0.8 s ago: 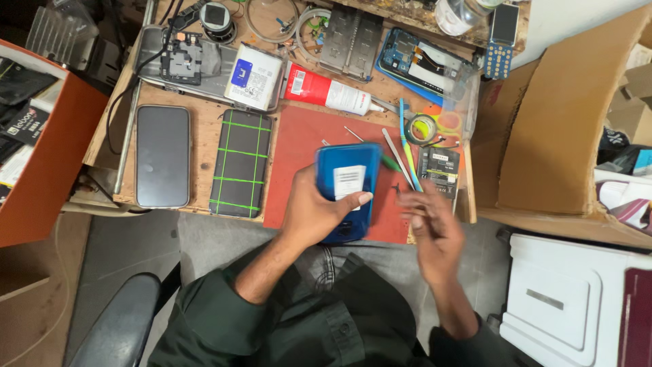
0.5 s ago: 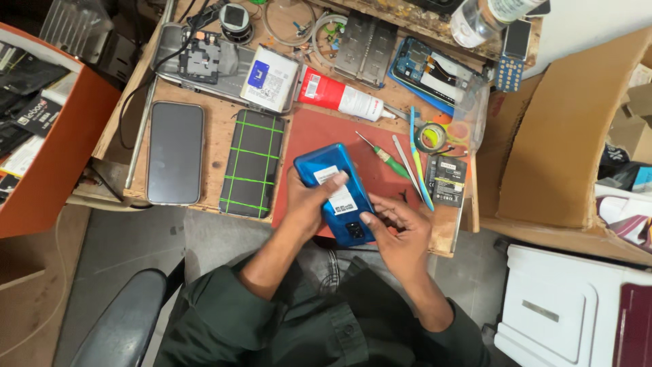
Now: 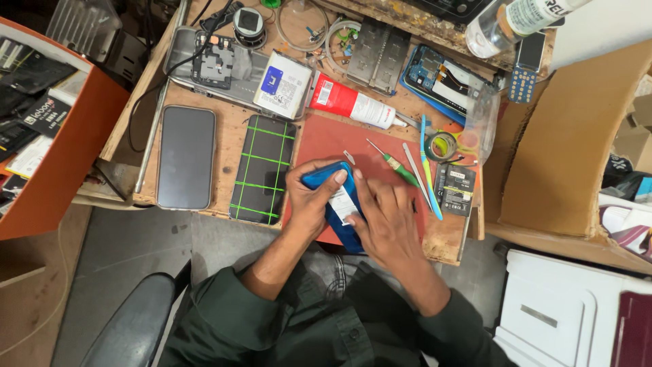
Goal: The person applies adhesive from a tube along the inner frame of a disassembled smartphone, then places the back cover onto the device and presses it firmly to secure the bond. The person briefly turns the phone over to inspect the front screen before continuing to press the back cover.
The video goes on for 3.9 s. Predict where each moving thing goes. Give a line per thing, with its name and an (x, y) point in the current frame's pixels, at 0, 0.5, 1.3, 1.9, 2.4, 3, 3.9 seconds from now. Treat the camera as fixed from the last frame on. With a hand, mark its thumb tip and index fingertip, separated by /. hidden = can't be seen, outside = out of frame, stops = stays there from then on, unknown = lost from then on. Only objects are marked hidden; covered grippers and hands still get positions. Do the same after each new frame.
right hand: (345, 216)/(356, 171) (365, 244)/(373, 208) (362, 261)/(373, 217) (336, 212)/(349, 158) (359, 257)/(372, 206) (371, 275)/(385, 229) (396, 260)/(398, 232)

